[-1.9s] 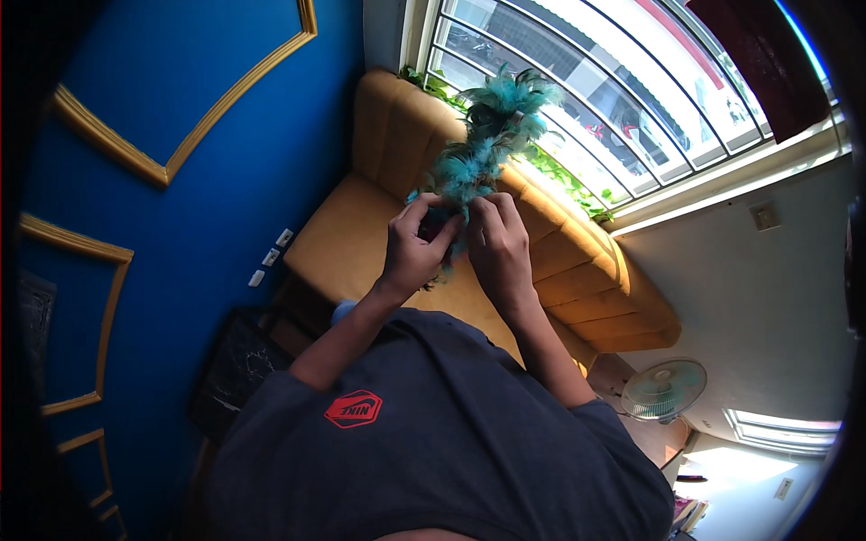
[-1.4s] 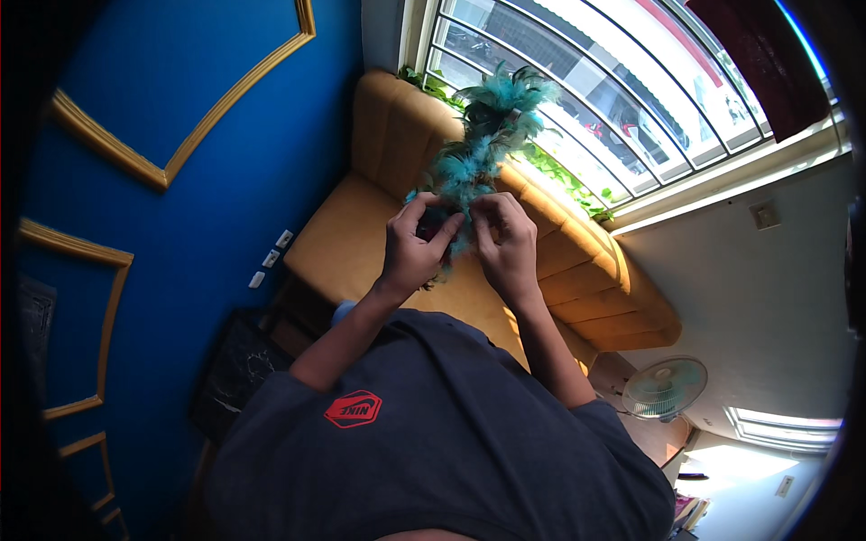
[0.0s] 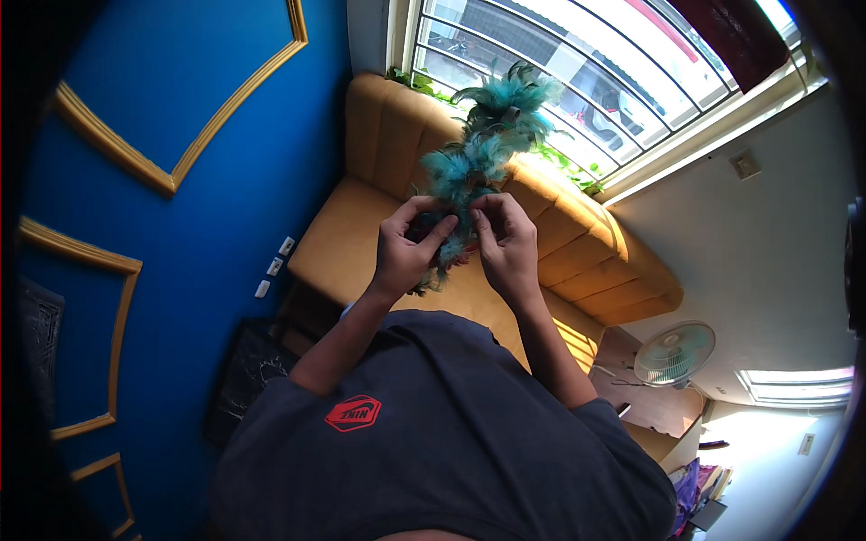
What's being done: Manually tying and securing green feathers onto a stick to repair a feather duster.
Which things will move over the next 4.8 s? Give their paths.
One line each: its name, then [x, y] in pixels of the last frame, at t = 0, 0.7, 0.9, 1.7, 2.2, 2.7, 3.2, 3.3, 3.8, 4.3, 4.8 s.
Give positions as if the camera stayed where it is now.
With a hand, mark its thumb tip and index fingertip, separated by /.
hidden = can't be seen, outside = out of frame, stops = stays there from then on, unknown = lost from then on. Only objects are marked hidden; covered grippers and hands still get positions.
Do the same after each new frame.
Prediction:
teal feather duster: [463, 181] [464, 196] [471, 194] [492, 182] [492, 197] [482, 224] [449, 251] [445, 248] [448, 238] [462, 243] [461, 258]
left hand: [451, 221]/[447, 207] [452, 244]/[450, 232] [458, 241]/[455, 228] [472, 228]/[472, 213] [469, 227]/[468, 219] [460, 247]/[458, 243] [432, 260]/[434, 261] [424, 256]/[427, 258] [438, 258]/[436, 251] [445, 264]/[445, 259] [445, 272]/[444, 266]
right hand: [475, 213]/[477, 208] [474, 236]/[478, 228] [482, 229]/[485, 220] [496, 223]/[504, 211] [485, 232]/[495, 224] [476, 256]/[487, 245] [449, 271]/[448, 273] [448, 265]/[447, 267] [451, 255]/[453, 257] [460, 263]/[462, 266] [455, 273]/[452, 273]

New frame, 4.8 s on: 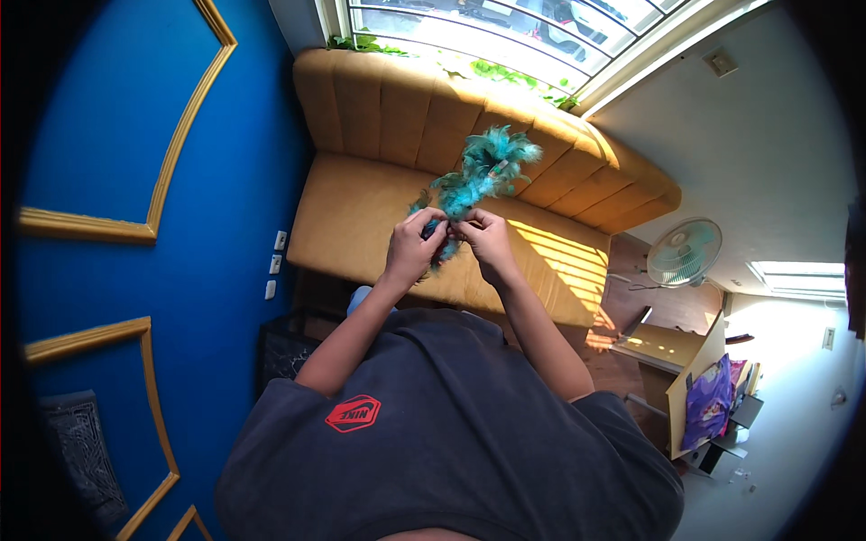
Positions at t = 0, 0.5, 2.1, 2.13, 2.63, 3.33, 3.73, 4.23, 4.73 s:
teal feather duster: [457, 206] [462, 241] [685, 409] [687, 410] [691, 431] [688, 456] [688, 438] [696, 430] [687, 410]
left hand: [445, 223]/[442, 218] [443, 253]/[439, 249] [679, 405]/[681, 402] [680, 406]/[682, 403] [689, 426]/[690, 424] [688, 453]/[687, 452] [687, 437]/[686, 435] [692, 431]/[691, 430] [683, 412]/[682, 410]
right hand: [455, 222]/[452, 222] [454, 254]/[452, 255] [679, 411]/[678, 411] [681, 411]/[680, 412] [687, 430]/[686, 431] [684, 455]/[684, 456] [686, 439]/[685, 440] [693, 434]/[693, 434] [685, 413]/[683, 412]

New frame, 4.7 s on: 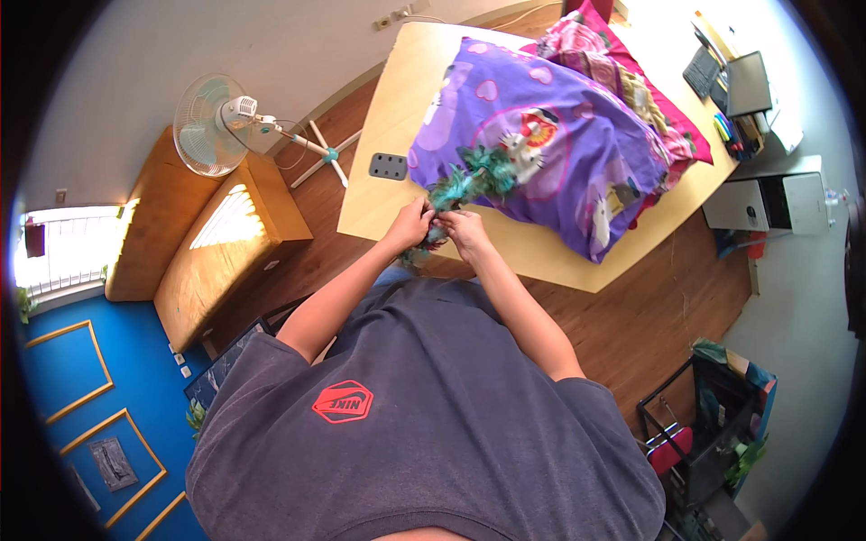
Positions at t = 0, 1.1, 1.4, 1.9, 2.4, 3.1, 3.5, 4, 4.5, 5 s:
teal feather duster: [448, 200] [388, 167] [385, 165] [382, 162] [381, 164] [384, 166] stops
left hand: [433, 212]/[430, 212] [380, 181]/[377, 176] [380, 185]/[378, 185] [378, 183]/[377, 183] [378, 185]/[380, 186] [376, 186]/[379, 187] [377, 187]/[379, 189] [379, 186]/[377, 184] [378, 182]/[377, 182] [384, 185]/[384, 185]
right hand: [443, 211]/[439, 211] [391, 176]/[393, 180] [385, 180]/[389, 185] [378, 183]/[381, 184] [376, 184]/[378, 183] [384, 186]/[387, 183] [381, 186]/[384, 181] [384, 182]/[383, 182] [390, 180]/[387, 180] [392, 181]/[392, 183]

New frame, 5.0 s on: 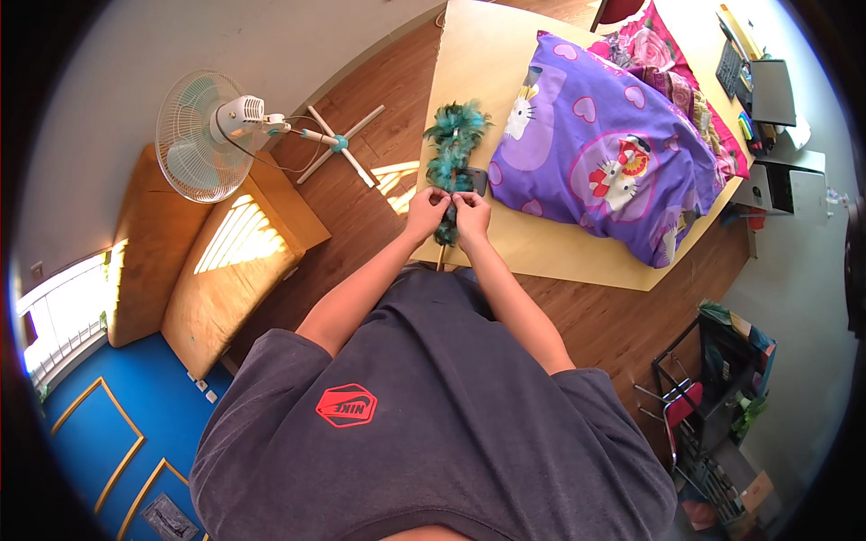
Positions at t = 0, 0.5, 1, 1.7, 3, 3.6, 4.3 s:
left hand: [447, 199]/[445, 198] [448, 197]/[447, 197] [448, 196]/[449, 195] [446, 195]/[444, 192] [430, 196]/[430, 196] stops

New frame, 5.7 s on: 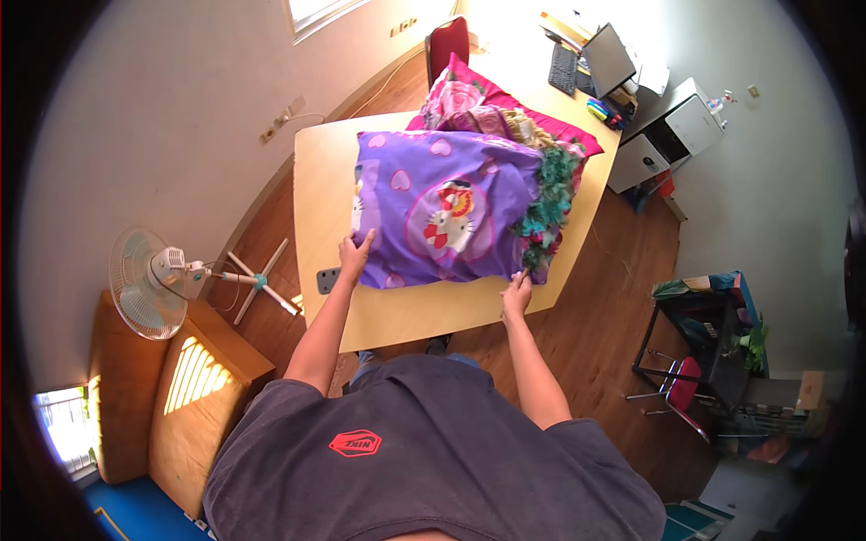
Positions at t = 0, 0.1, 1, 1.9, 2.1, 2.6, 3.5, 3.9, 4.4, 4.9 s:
teal feather duster: [544, 216] [548, 213] [456, 244] [320, 381] [386, 308] [371, 316] [443, 213] [423, 273] stops
purple Hello Kitty pillow: [447, 210] [455, 212] [417, 295] [377, 313] [376, 321] [378, 317] [408, 503] outside outside outside
left hand: [374, 231]/[355, 235] [374, 222]/[350, 229] [322, 328]/[311, 322] [285, 342]/[293, 333] [292, 346]/[306, 341] [297, 338]/[302, 330] [342, 468]/[329, 457] outside outside outside
right hand: [514, 269]/[509, 272] [516, 271]/[515, 271] [474, 305]/[477, 307] [397, 391]/[408, 386] [439, 346]/[449, 351] [433, 356]/[444, 358] [488, 259]/[495, 259] [420, 354]/[416, 344] [379, 457]/[370, 455] outside

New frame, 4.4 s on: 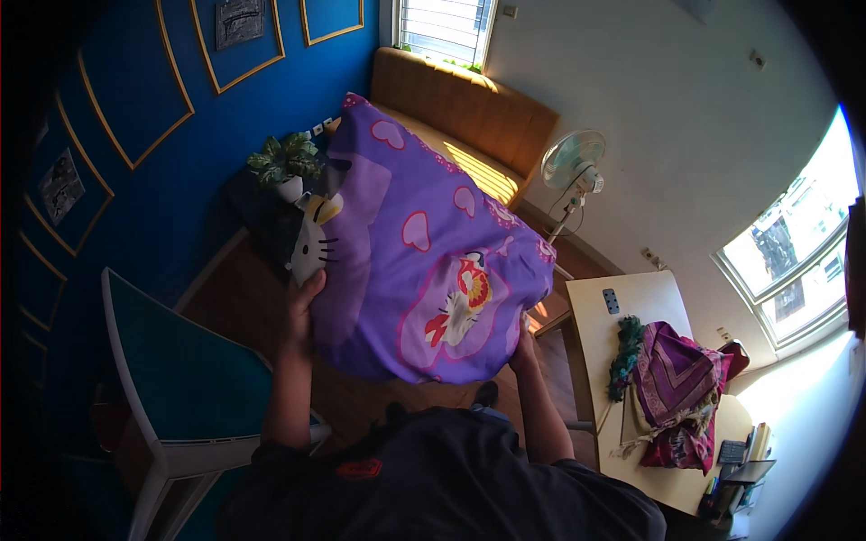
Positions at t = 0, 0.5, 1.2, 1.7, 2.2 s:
purple Hello Kitty pillow: [422, 257] [372, 293] [379, 303] [402, 276] [417, 294]
left hand: [322, 267]/[335, 246] [366, 255]/[368, 248] [348, 260]/[353, 253] [338, 240]/[353, 231] [405, 233]/[421, 228]
right hand: [521, 313]/[503, 310] [732, 224]/[729, 202] [644, 238]/[637, 248] [577, 234]/[572, 246] [509, 253]/[505, 261]

